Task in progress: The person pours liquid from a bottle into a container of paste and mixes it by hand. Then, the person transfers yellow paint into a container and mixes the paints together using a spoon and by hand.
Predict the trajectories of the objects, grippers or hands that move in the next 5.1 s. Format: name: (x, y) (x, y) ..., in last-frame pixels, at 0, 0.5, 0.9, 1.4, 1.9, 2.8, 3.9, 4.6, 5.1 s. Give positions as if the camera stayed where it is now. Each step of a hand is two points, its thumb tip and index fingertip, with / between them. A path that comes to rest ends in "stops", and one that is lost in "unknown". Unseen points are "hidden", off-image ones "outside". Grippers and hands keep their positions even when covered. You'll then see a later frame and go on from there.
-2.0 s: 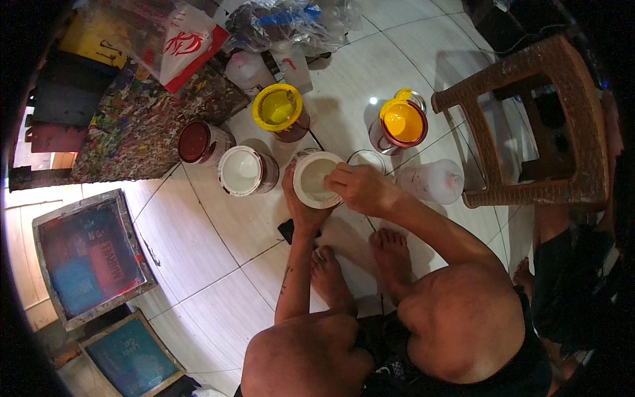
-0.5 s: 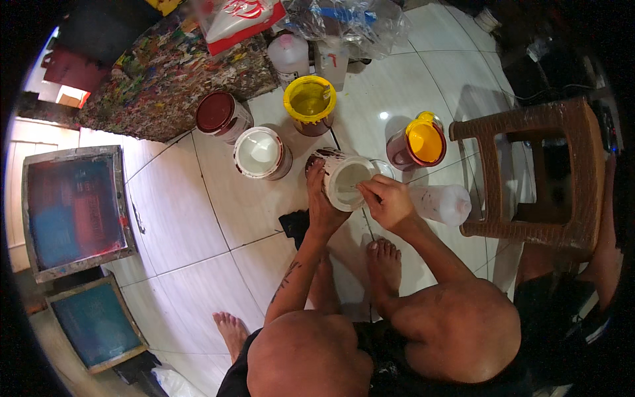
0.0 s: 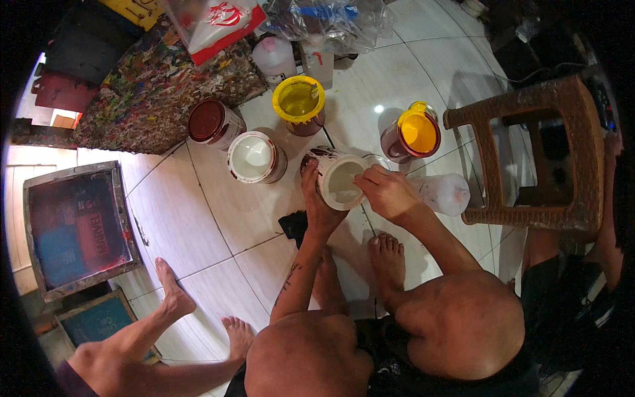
maroon tub of white paste with white drips: (338, 178) (339, 181) (340, 181) (338, 185) (331, 188) (322, 192) (312, 191) (324, 190) (330, 180)
small paste-coated spoon: (349, 193) (347, 191) (348, 192) (348, 209) (345, 211) (340, 211) (330, 209) (327, 205) (336, 192)
left hand: (356, 192)/(318, 169) (356, 194)/(316, 172) (356, 195)/(318, 172) (355, 200)/(314, 177) (348, 203)/(308, 181) (340, 204)/(298, 187) (338, 204)/(287, 186) (341, 200)/(294, 182) (347, 192)/(304, 168)
right hand: (366, 192)/(356, 184) (365, 196)/(358, 191) (371, 202)/(360, 197) (370, 210)/(361, 208) (364, 212)/(360, 210) (359, 210)/(356, 207) (347, 211)/(344, 206) (343, 215)/(335, 209) (353, 204)/(345, 198)

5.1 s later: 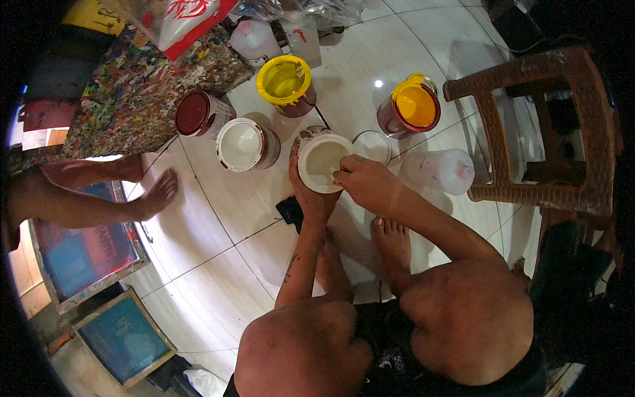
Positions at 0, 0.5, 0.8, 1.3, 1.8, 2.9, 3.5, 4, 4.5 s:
left hand: (344, 172)/(296, 151) (343, 169)/(294, 148) (342, 167)/(291, 148) (345, 171)/(292, 148) (350, 170)/(299, 143) (348, 169)/(301, 142) (351, 171)/(305, 140) stops
right hand: (350, 185)/(342, 179) (344, 173)/(331, 164) (338, 174)/(326, 167) (344, 177)/(330, 170) (349, 173)/(340, 169) (344, 156)/(334, 153) (348, 158)/(342, 157) (337, 154)/(342, 150) (328, 155)/(336, 153)

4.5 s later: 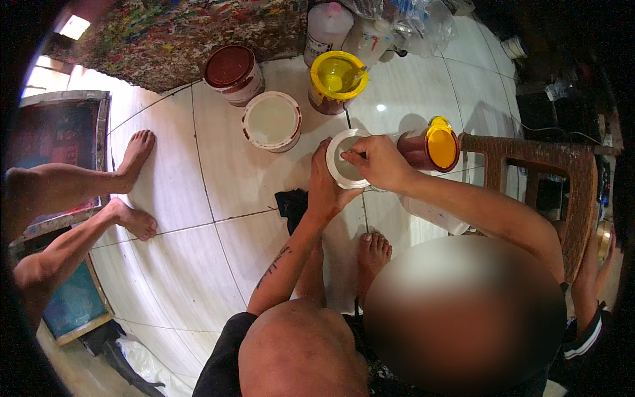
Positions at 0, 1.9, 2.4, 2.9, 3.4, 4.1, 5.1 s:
right hand: (348, 161)/(354, 161) (357, 164)/(351, 162) (364, 166)/(360, 164) (366, 161)/(362, 160) (362, 166)/(355, 162) (369, 170)/(354, 165) (368, 169)/(355, 167)

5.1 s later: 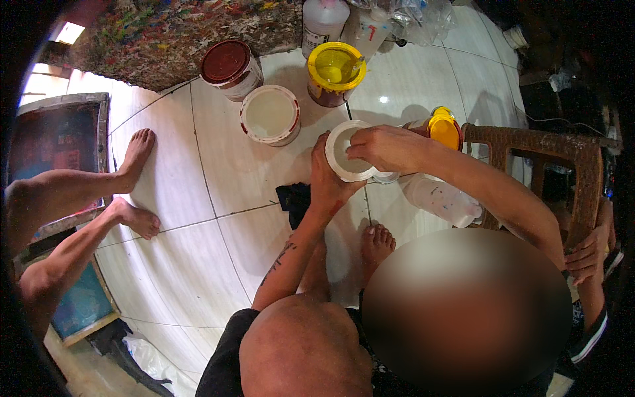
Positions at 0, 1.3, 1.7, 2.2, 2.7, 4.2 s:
right hand: (370, 161)/(356, 160) (378, 164)/(369, 161) (375, 162)/(364, 158) (373, 165)/(374, 163) (372, 154)/(376, 155) (359, 150)/(369, 162)

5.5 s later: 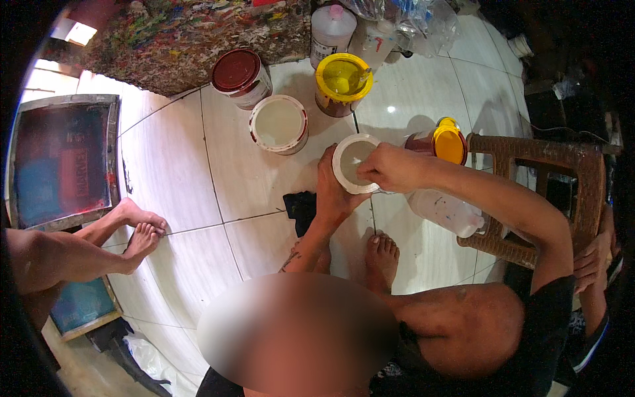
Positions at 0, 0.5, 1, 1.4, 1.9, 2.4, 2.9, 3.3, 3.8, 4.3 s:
maroon tub of white paste with white drips: (357, 164) (354, 167) (354, 168) (353, 168) (353, 170) (354, 168) (358, 170) (360, 163) (364, 151) (365, 150)
small paste-coated spoon: (357, 165) (358, 165) hidden hidden hidden hidden hidden (370, 166) (370, 166) (377, 153)
left hand: (370, 191)/(336, 146) (361, 194)/(336, 144) (353, 197)/(341, 141) (352, 197)/(341, 141) (352, 198)/(341, 141) (353, 199)/(343, 141) (355, 198)/(344, 142) (361, 188)/(343, 134) (370, 176)/(341, 117) (375, 175)/(342, 115)
right hand: (373, 180)/(369, 179) (378, 173)/(374, 171) (367, 173)/(362, 171) (367, 169)/(364, 169) (378, 169)/(371, 167) (372, 168)/(372, 165) (378, 189)/(380, 187) (387, 197)/(380, 175) (383, 194)/(379, 168) (391, 185)/(384, 155)

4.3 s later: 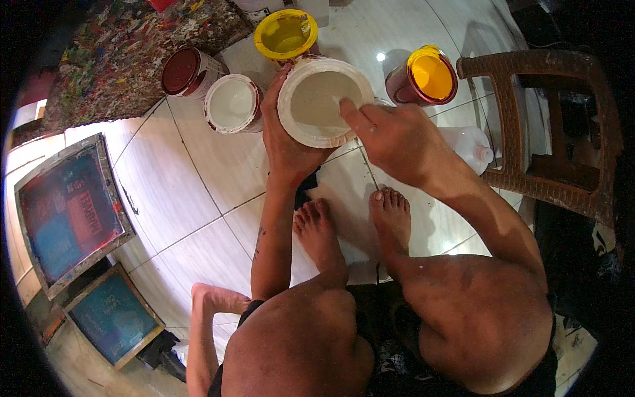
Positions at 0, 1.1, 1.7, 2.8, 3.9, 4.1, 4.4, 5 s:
maroon tub of white paste with white drips: (324, 102) (323, 101) (317, 103) (324, 97) (320, 97) (314, 96) (311, 97) (319, 111)
small paste-coated spoon: (338, 101) (329, 90) (329, 95) (344, 107) (326, 115) (326, 116) stops
left hand: (349, 126)/(282, 73) (350, 124)/(282, 75) (345, 126)/(277, 78) (348, 120)/(283, 75) (344, 115)/(284, 76) (341, 116)/(275, 78) (342, 117)/(273, 79) (341, 127)/(273, 89)
right hand: (367, 133)/(346, 101) (357, 124)/(333, 97) (363, 131)/(337, 102) (372, 135)/(349, 108) (371, 141)/(347, 114) (375, 132)/(350, 103) (374, 130)/(347, 98) (351, 144)/(343, 124)

